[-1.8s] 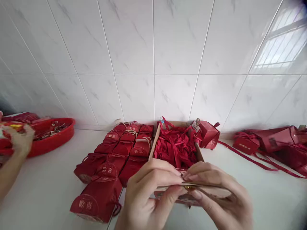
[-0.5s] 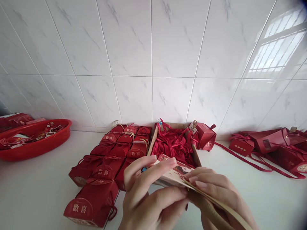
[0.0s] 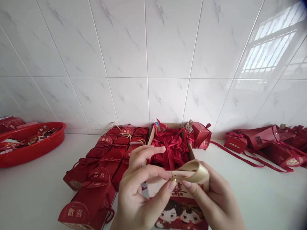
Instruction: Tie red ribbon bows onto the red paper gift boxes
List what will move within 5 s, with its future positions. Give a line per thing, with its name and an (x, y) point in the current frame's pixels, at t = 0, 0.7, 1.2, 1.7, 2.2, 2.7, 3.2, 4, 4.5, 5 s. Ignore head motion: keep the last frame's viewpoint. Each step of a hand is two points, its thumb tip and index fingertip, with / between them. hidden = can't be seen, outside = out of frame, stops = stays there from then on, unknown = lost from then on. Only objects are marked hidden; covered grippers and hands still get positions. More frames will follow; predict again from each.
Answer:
cream and red gift box with cartoon couple: (178, 204) (165, 205) stops
gold ribbon strap: (198, 171) (170, 164) (178, 152) (173, 149) (180, 149) (180, 149) (184, 152) (185, 157) (187, 161) (187, 162)
small gold split pin: (174, 181) (173, 172) (172, 166) (176, 167) (175, 165) (177, 166) (180, 168) (223, 164) (241, 147) (258, 160)
left hand: (165, 180)/(169, 183) (166, 169)/(165, 172) (172, 169)/(171, 170) (172, 171)/(174, 170) (169, 167)/(171, 169) (169, 166)/(172, 168) (164, 163)/(168, 164) (159, 163)/(162, 163) stops
right hand: (185, 181)/(180, 174) (166, 184)/(161, 183) (185, 176)/(181, 174) (182, 173)/(180, 174) (180, 169)/(179, 171) (179, 171)/(180, 171) (179, 170)/(182, 173) (224, 165)/(221, 167) (241, 148)/(241, 148) (234, 140)/(235, 143)

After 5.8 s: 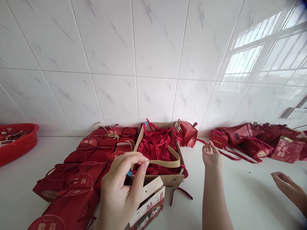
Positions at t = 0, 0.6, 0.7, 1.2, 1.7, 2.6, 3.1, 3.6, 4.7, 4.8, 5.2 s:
cream and red gift box with cartoon couple: (150, 206) (150, 206) (150, 206) (150, 206) (143, 229) (160, 215) stops
gold ribbon strap: (173, 164) (173, 164) (173, 163) (143, 144) (133, 141) (133, 142) (128, 143) (140, 144) (169, 154) (173, 158) (187, 157)
small gold split pin: hidden hidden hidden hidden hidden hidden hidden hidden (170, 169) (167, 175) (170, 184)
left hand: (143, 165)/(146, 165) (144, 165)/(147, 164) (145, 164)/(148, 164) (124, 155)/(124, 154) (119, 156)/(116, 152) (119, 154)/(116, 151) (115, 153)/(113, 151) (129, 152)/(127, 152) (149, 169)/(149, 170) (153, 175)/(154, 175) (155, 186)/(157, 186)
right hand: (209, 141)/(211, 143) (213, 141)/(216, 144) (220, 140)/(224, 144) (167, 214)/(158, 193) outside/(154, 218) (180, 182)/(176, 179) (207, 147)/(209, 147) (203, 143)/(205, 142) (173, 178)/(177, 179) (169, 182)/(173, 184) (171, 188)/(175, 187)

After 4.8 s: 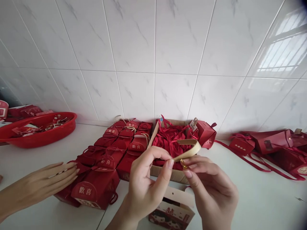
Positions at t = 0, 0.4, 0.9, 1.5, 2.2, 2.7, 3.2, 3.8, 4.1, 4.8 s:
gold ribbon strap: (191, 151) (207, 151) (195, 143) (187, 143) (196, 145) (178, 148) (177, 150) (178, 152) (178, 153) (188, 145)
small gold split pin: (184, 165) (188, 173) (188, 170) (190, 172) (188, 173) (185, 171) (184, 164) (179, 161) stops
left hand: (170, 163)/(171, 163) (172, 172)/(175, 172) (172, 171)/(177, 171) (173, 173)/(180, 176) (171, 173)/(186, 168) (175, 175)/(186, 164) (174, 168)/(184, 163) (172, 167)/(181, 165) (173, 167)/(182, 166) (168, 159)/(176, 145)
right hand: (185, 172)/(190, 173) (187, 177)/(193, 177) (190, 171)/(191, 173) (191, 173)/(193, 174) (189, 173)/(192, 172) (189, 173)/(192, 174) (185, 168)/(186, 162) (182, 165)/(179, 158) (183, 165)/(180, 159) (181, 165)/(180, 162)

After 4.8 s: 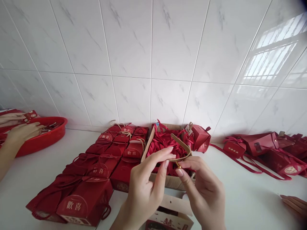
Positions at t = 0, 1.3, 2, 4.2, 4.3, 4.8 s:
cream and red gift box with cartoon couple: (171, 216) (171, 216) (171, 216) hidden (170, 204) (181, 188)
gold ribbon strap: (186, 151) (172, 156) (178, 165) (214, 173) (221, 170) (208, 158)
small gold split pin: (179, 167) (178, 168) (176, 166) (220, 162) (232, 159) (202, 152)
left hand: (166, 166)/(174, 151) (167, 171)/(169, 173) (167, 171)/(169, 173) unknown
right hand: (180, 172)/(179, 169) (179, 173)/(178, 173) (180, 173)/(176, 174) (220, 166)/(227, 168) (227, 163)/(235, 166) (203, 156)/(203, 158)

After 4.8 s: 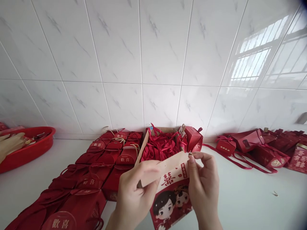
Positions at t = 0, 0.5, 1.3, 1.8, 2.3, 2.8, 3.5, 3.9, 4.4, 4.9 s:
cream and red gift box with cartoon couple: (170, 192) (174, 190) (168, 182) (167, 182) (173, 185) (176, 182) (173, 182) (184, 193) (178, 197) (176, 199)
gold ribbon strap: (196, 160) (198, 159) (189, 166) (187, 166) (189, 178) (184, 188) (214, 184) (214, 182) (207, 196) (204, 199)
small gold split pin: (190, 154) (192, 151) hidden hidden (171, 175) (173, 187) (173, 190) (186, 209) (180, 198) (179, 199)
left hand: (156, 173)/(160, 171) (167, 178)/(167, 176) (161, 176)/(162, 165) (159, 175)/(162, 168) (168, 187)/(168, 182) (169, 199)/(172, 206) (166, 194)/(167, 200) (177, 206)/(184, 216) (173, 202)/(174, 204) (171, 204)/(166, 208)
right hand: (191, 158)/(191, 160) (194, 154)/(195, 156) (177, 178)/(174, 181) (175, 176)/(172, 178) (175, 177)/(183, 161) (184, 198)/(182, 171) (219, 183)/(222, 185) (220, 175)/(229, 168) (193, 183)/(191, 183) (187, 191)/(179, 192)

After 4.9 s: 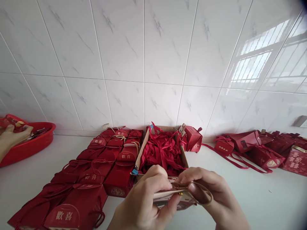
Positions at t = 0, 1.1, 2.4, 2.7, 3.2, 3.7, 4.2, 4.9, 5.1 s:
cream and red gift box with cartoon couple: (178, 194) (176, 190) (171, 173) (173, 174) (174, 175) (173, 184) (171, 181) (166, 170) (167, 169)
gold ribbon strap: (205, 194) (201, 193) (206, 208) (208, 209) (207, 211) (205, 221) (203, 219) (197, 209) (198, 207)
small gold split pin: (181, 194) (177, 189) (178, 185) (179, 187) (179, 189) (179, 201) (179, 199) (174, 185) hidden
left hand: (173, 199)/(169, 202) (169, 194)/(171, 188) (175, 189)/(179, 186) (176, 191)/(178, 191) (177, 194)/(178, 194) (182, 206)/(180, 203) (179, 200)/(179, 203) (173, 190)/(174, 192) (169, 185)/(173, 191)
right hand: (189, 186)/(181, 187) (194, 192)/(179, 186) (185, 197)/(185, 202) (185, 199)/(186, 203) (182, 202)/(183, 205) (183, 217)/(183, 222) (180, 209)/(180, 216) (183, 200)/(177, 198) (179, 194)/(175, 192)

